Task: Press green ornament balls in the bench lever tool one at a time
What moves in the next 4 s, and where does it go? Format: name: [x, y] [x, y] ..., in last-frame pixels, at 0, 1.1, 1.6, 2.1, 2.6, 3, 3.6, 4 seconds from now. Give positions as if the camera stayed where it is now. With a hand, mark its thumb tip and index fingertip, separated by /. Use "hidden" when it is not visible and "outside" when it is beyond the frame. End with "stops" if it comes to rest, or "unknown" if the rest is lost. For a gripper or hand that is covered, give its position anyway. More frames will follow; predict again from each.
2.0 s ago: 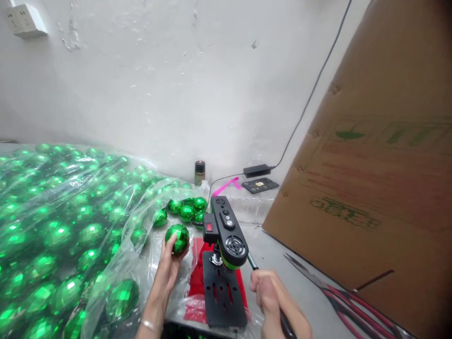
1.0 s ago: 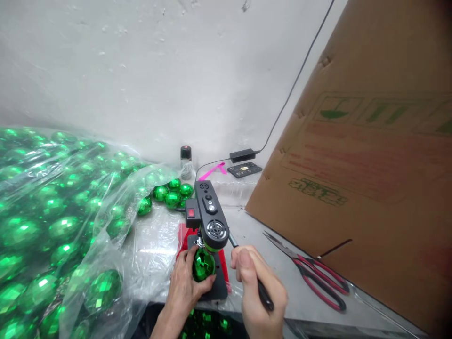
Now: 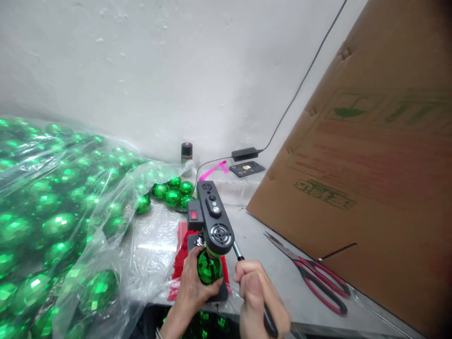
bench press lever with black grip: [257, 295] [256, 296] [256, 296] [255, 296] [255, 296] [255, 296] [254, 296] [260, 286]
right hand: [250, 272]/[234, 298] [253, 273]/[235, 301] [253, 274]/[234, 299] [250, 275]/[234, 296] [249, 277]/[235, 298] [248, 278]/[233, 298] [248, 275]/[235, 296] [255, 257]/[240, 288]

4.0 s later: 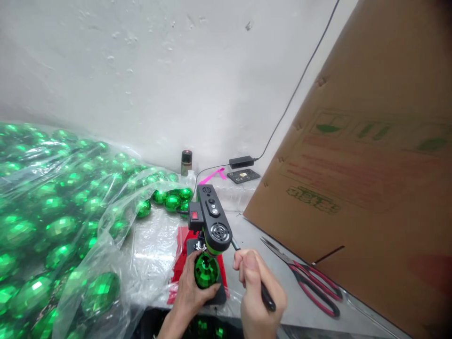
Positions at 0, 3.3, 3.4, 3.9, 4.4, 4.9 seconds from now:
green faceted ornament ball: [172, 202] [180, 256] [184, 258] [203, 268] [208, 271] [207, 273]
left hand: [211, 284]/[199, 253] [176, 255]/[176, 249] [182, 256]/[176, 249] [209, 276]/[189, 254] [212, 280]/[194, 254] [215, 284]/[195, 257]

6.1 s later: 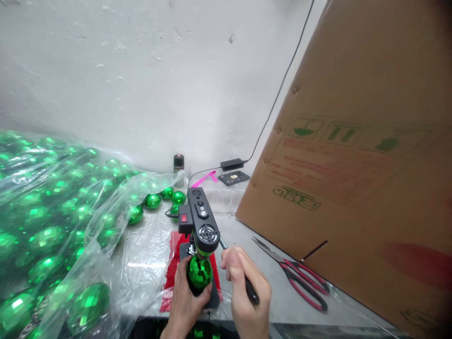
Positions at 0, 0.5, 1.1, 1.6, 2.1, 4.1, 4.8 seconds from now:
green faceted ornament ball: [176, 211] [176, 211] [176, 211] [176, 211] [176, 211] [176, 211] [159, 222]
bench press lever with black grip: [241, 272] [238, 282] [239, 286] [238, 286] [238, 288] hidden hidden
left hand: [201, 280]/[187, 258] [202, 285]/[189, 259] [203, 284]/[189, 259] [204, 284]/[189, 260] [204, 284]/[189, 260] [162, 238]/[165, 231] [156, 213]/[161, 214]
right hand: [232, 252]/[225, 279] [232, 265]/[222, 284] [235, 269]/[219, 294] stops

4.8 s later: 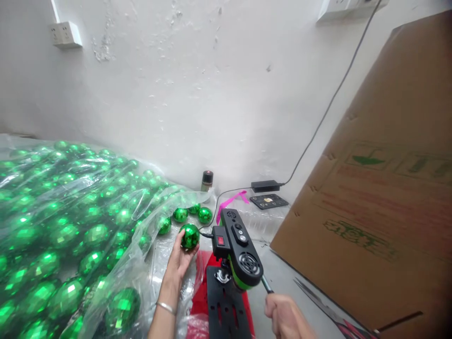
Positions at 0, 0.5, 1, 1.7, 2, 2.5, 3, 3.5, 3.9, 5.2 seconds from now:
green faceted ornament ball: [189, 237] [195, 289] [217, 302] [224, 304] [228, 307] [231, 305] [226, 303] [221, 300] [229, 305] [230, 308]
bench press lever with black grip: hidden [292, 331] [292, 325] [294, 324] [295, 321] [295, 318] [296, 319] [295, 320] [296, 321] outside
left hand: [185, 226]/[188, 229] [186, 278]/[194, 282] [218, 304]/[203, 280] [226, 313]/[212, 279] [229, 316]/[214, 279] [236, 318]/[219, 279] unknown

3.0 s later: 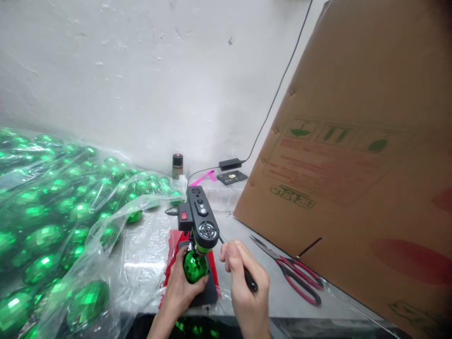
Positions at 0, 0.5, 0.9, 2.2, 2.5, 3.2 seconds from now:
bench press lever with black grip: [240, 265] [239, 266] [240, 266] [239, 281] stops
right hand: [231, 243]/[224, 270] [232, 244]/[224, 271] [233, 245]/[224, 272] [237, 264]/[219, 287] [236, 265]/[221, 289] [235, 267]/[225, 293]

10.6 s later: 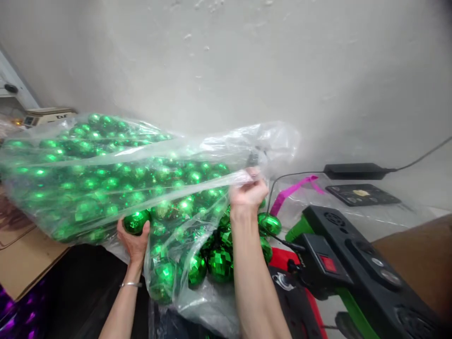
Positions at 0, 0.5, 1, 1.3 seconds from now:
clear plastic bag of green balls: [138, 184] [130, 184] [122, 183] [127, 184]

